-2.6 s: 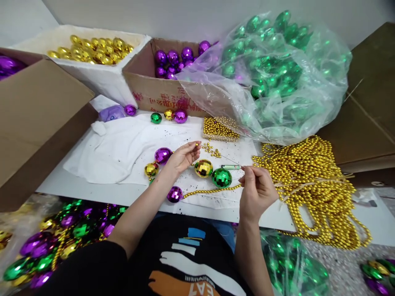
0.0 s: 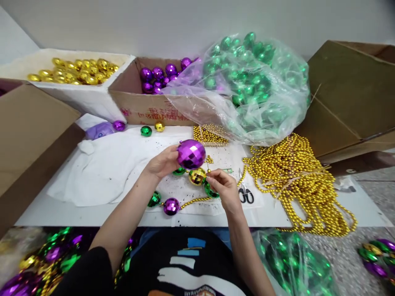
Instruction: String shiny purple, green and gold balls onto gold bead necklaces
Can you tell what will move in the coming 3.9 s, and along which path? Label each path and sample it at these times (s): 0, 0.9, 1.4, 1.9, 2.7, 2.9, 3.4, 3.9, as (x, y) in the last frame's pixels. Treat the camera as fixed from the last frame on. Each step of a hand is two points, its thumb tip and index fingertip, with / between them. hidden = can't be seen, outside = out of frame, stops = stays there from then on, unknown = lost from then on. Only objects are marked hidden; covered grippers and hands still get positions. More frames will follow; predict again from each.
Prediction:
large purple faceted ball: (191, 154) (192, 162) (178, 161) stops
long threading needle: (206, 168) (214, 168) (213, 166) (193, 180) (190, 182) (187, 176) (183, 170) hidden
small gold spacer bead: (207, 175) (227, 181) (245, 186) (224, 201) (209, 200) (199, 185) (188, 178) (183, 171)
left hand: (181, 152)/(187, 147) (179, 157)/(192, 155) (167, 157)/(185, 157) (162, 156)/(181, 156) (163, 156)/(182, 157) (163, 156)/(181, 156) (163, 157)/(177, 156) (165, 158)/(176, 157)
right hand: (207, 177)/(209, 177) (224, 171)/(224, 174) (233, 177)/(237, 184) (212, 193)/(212, 198) (202, 192)/(199, 200) (195, 181)/(192, 191) (185, 174)/(183, 182) (182, 169)/(179, 176)

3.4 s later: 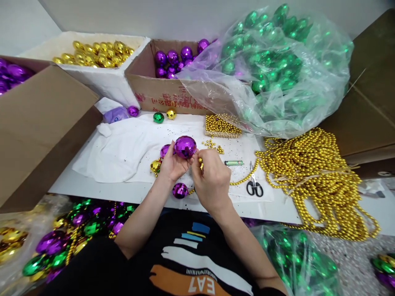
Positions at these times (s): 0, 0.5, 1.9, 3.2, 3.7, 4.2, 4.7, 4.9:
large purple faceted ball: (185, 147) (188, 147) (230, 160) (215, 169) (208, 162) (204, 166) stops
necklace of colored balls and gold beads: (180, 190) (180, 190) (204, 169) (176, 151) (175, 144) (172, 145) stops
long threading needle: (196, 152) hidden (231, 143) (250, 159) (270, 163) (237, 152) (222, 158) (220, 159)
small gold spacer bead: (200, 160) (194, 155) hidden hidden hidden hidden hidden hidden
left hand: (174, 142)/(188, 142) (177, 142)/(187, 142) (231, 129)/(235, 122) (218, 176)/(224, 166) (209, 171)/(215, 163) (203, 144)/(207, 144) (210, 136)/(210, 136) (208, 137)/(208, 136)
right hand: (198, 156)/(195, 164) (194, 152)/(190, 159) (235, 146)/(235, 150) (252, 155)/(253, 161) (276, 160)/(278, 167) (238, 169)/(239, 170) (231, 174)/(229, 172) (230, 176)/(226, 174)

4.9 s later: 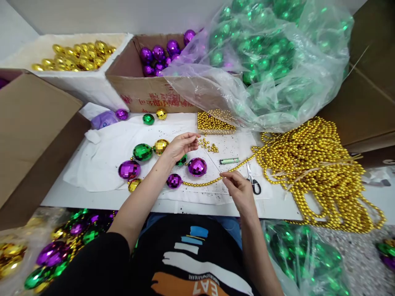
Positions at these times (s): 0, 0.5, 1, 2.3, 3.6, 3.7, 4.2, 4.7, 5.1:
gold faceted ball: (161, 114) (161, 114) (161, 114) (172, 134) (180, 146) (180, 146) (180, 146) (177, 147) (176, 147)
long threading needle: (212, 160) (210, 161) (208, 152) (190, 163) (192, 166) (192, 167) (190, 166) stops
small gold spacer bead: (198, 136) (196, 135) (211, 157) (201, 179) (198, 177) (199, 178) (195, 178) (193, 180) (192, 180)
left hand: (198, 137)/(198, 136) (194, 138)/(194, 135) (184, 130)/(187, 126) (165, 127)/(178, 133) (175, 143)/(180, 144) (175, 143)/(180, 144) (174, 142)/(181, 143) (173, 142)/(176, 143) (172, 142)/(175, 143)
right hand: (223, 177)/(220, 175) (222, 178)/(218, 177) (215, 169)/(215, 167) (203, 184)/(202, 184) (200, 182)/(199, 182) (200, 182)/(198, 182) (197, 182)/(195, 182) (194, 184)/(193, 184) (192, 183)/(190, 172)

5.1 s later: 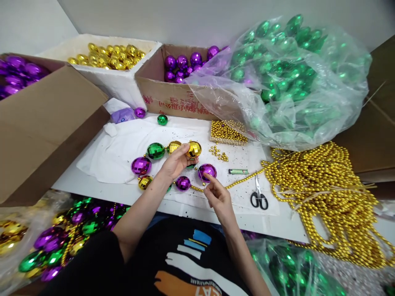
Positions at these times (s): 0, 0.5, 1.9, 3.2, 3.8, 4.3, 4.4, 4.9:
gold faceted ball: (194, 150) (190, 152) (194, 151) (196, 153) (213, 152) (224, 185) (231, 179) (229, 182)
long threading needle: (200, 171) (210, 162) (223, 170) (212, 163) (222, 158) (236, 153) (242, 151) (236, 159)
small gold spacer bead: (204, 184) (215, 182) (252, 196) (216, 169) hidden hidden hidden hidden
left hand: (190, 144)/(192, 146) (185, 147)/(193, 147) (189, 145)/(201, 148) (191, 148)/(206, 149) (207, 134)/(213, 137) (231, 142)/(238, 142) (221, 149)/(226, 149) (212, 150)/(215, 149)
right hand: (204, 187)/(202, 176) (214, 188)/(212, 185) (238, 186)/(239, 187) (213, 165)/(208, 167) (226, 159)/(221, 161) (238, 160)/(233, 162) (241, 161)/(237, 162) (239, 173)/(234, 168)

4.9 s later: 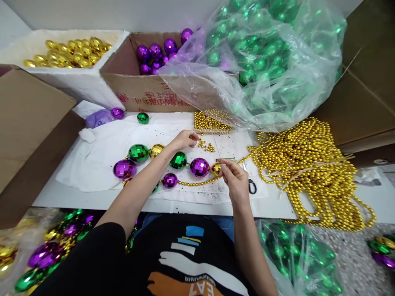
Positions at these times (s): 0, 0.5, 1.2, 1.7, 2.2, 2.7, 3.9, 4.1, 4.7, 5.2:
green faceted ball: (143, 118) (143, 118) (143, 118) (143, 118) (143, 118) (143, 118) (173, 144) (173, 149) (170, 152) (164, 149)
small purple faceted ball: (117, 113) (117, 113) (117, 113) (117, 113) (115, 110) (162, 117) (183, 121) stops
long threading needle: (217, 150) (231, 142) (198, 160) (202, 160) (224, 155) (215, 149) (198, 161) (198, 161) (194, 165) (188, 170)
small gold spacer bead: (199, 137) (198, 139) (185, 139) (194, 142) (228, 170) (218, 162) (210, 176) (210, 180) (209, 185) (203, 186)
left hand: (196, 144)/(199, 142) (194, 143)/(194, 138) (184, 138)/(183, 137) (192, 147)/(192, 144) (121, 105)/(116, 103) (165, 120)/(161, 113) (165, 141)/(174, 137) (172, 151)/(174, 139) (171, 156)/(172, 143) (155, 143)/(167, 143)
right hand: (220, 163)/(217, 159) (231, 166)/(228, 161) (212, 181)/(207, 177) (210, 178)/(208, 174) (225, 177)/(229, 175) (216, 166)/(219, 167) (212, 182)/(210, 180) (212, 185)/(209, 183) (212, 191)/(209, 187) (207, 193)/(203, 189)

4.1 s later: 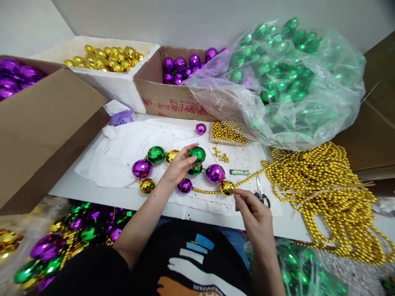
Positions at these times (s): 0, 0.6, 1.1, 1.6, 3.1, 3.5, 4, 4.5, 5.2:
green faceted ball: (197, 155) (195, 158) (187, 154) (188, 154) (247, 175) (276, 177) (259, 173) (234, 179) (233, 179)
long threading needle: (220, 169) (215, 173) (209, 177) (209, 178) (246, 158) (276, 159) (256, 152) (226, 164) (225, 164)
small gold spacer bead: (232, 189) (230, 194) (224, 195) (223, 196) (248, 188) (270, 191) (258, 187) hidden hidden
left hand: (197, 156)/(198, 145) (197, 161)/(196, 149) (180, 147)/(189, 148) (182, 149)/(191, 148) (213, 153)/(216, 155) (211, 154)/(214, 155) (223, 174)/(227, 171) (218, 146)/(218, 144) (218, 149)/(216, 147)
right hand: (236, 195)/(231, 193) (234, 201)/(228, 197) (229, 203)/(223, 198) (227, 204)/(221, 199) (249, 194)/(246, 191) (272, 198)/(270, 194) (260, 194)/(255, 190) (242, 196)/(238, 195) (242, 197)/(237, 196)

